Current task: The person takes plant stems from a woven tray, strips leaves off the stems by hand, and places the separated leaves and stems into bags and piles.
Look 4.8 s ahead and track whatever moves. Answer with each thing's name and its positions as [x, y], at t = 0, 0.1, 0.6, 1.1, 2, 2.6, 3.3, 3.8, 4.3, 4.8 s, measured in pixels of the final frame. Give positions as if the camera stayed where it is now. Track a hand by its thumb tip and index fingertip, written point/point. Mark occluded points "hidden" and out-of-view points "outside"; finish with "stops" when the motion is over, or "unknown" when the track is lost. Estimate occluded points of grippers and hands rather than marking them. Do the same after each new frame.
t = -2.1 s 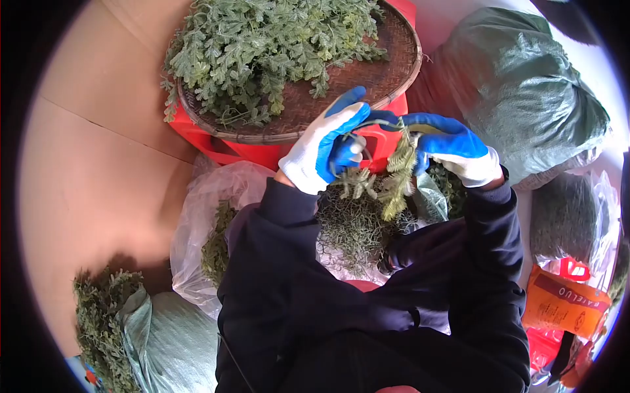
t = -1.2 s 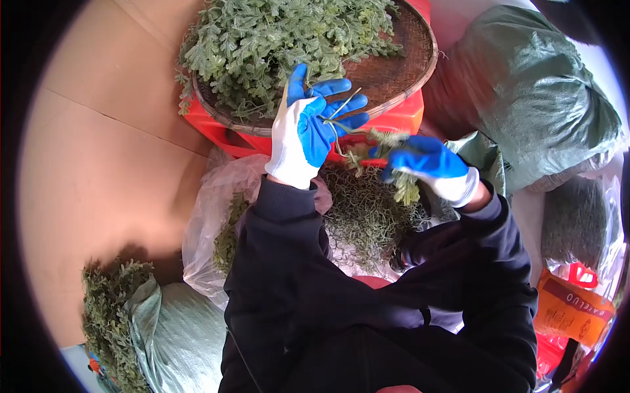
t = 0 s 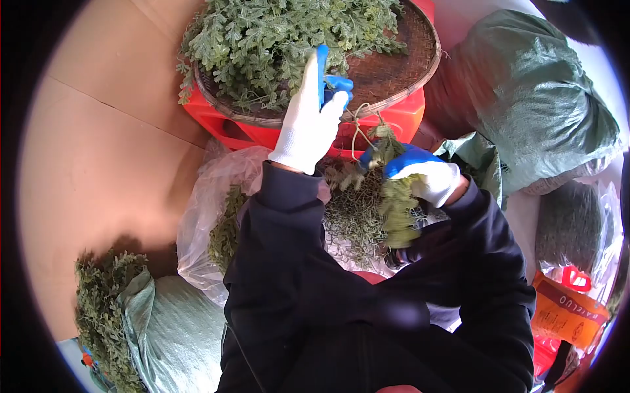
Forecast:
leafy green plant stem: [390, 169] [404, 176] [403, 148] [385, 146] [357, 184] [348, 180] [361, 172] [329, 208] [234, 259] hidden
left hand: [340, 97]/[322, 51] [341, 101]/[328, 60] [397, 129]/[402, 133] [370, 112]/[379, 106] [339, 189]/[365, 182] [342, 180]/[341, 188] [384, 184]/[378, 189] [324, 204]/[325, 202] [225, 236]/[206, 225] [263, 104]/[248, 84]
right hand: [391, 169]/[377, 167] [416, 182]/[401, 179] [405, 134]/[395, 109] [385, 164]/[381, 155] [430, 226]/[409, 217] [468, 188]/[454, 190] [456, 154]/[461, 146] [429, 210]/[424, 214] [397, 207]/[382, 176] [374, 186]/[369, 170]

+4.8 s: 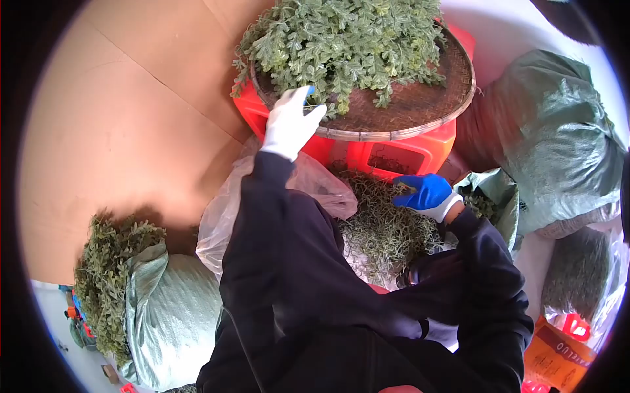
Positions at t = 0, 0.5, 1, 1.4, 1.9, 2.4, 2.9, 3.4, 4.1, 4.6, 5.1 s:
leafy green plant stem: [323, 102] [345, 100] [402, 167] [393, 177] [398, 183] [405, 182] [407, 199] [405, 206] [405, 206] [387, 206] [403, 207]
left hand: [317, 111]/[305, 92] [328, 89]/[328, 79] [374, 119]/[384, 128] [374, 120]/[380, 130] [391, 126]/[399, 132] [406, 134]/[414, 142] [417, 189]/[405, 180] [398, 189]/[404, 174] [412, 175]/[397, 181] [392, 151]/[395, 170] [399, 140]/[409, 165]
right hand: [400, 200]/[399, 186] [407, 206]/[403, 186] [443, 168]/[430, 152] [418, 203]/[440, 149] [416, 190]/[412, 174] [403, 201]/[404, 184] [431, 208]/[436, 166] [417, 200]/[409, 171] [425, 188]/[412, 191] [491, 188]/[484, 185] [484, 199]/[493, 198]

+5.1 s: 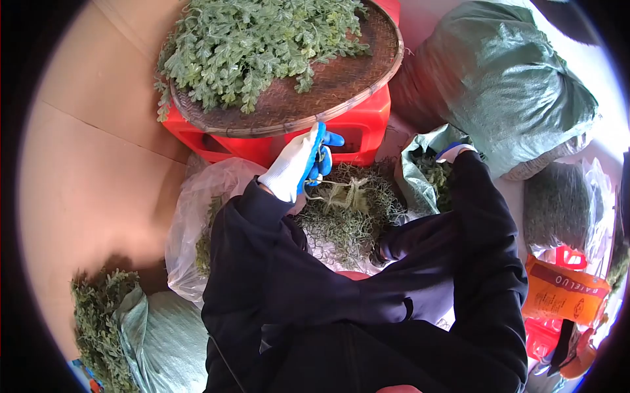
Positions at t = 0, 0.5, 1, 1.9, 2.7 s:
leafy green plant stem: [343, 192] [344, 182] [376, 182] [360, 223] hidden
left hand: [319, 123]/[339, 145] [308, 114]/[331, 126] [383, 172]/[381, 169] [344, 254]/[348, 239] [200, 160]/[185, 148]
right hand: [437, 159]/[447, 156] [335, 185]/[326, 159] [383, 122]/[368, 125] [426, 132]/[422, 127] [364, 208]/[370, 205]

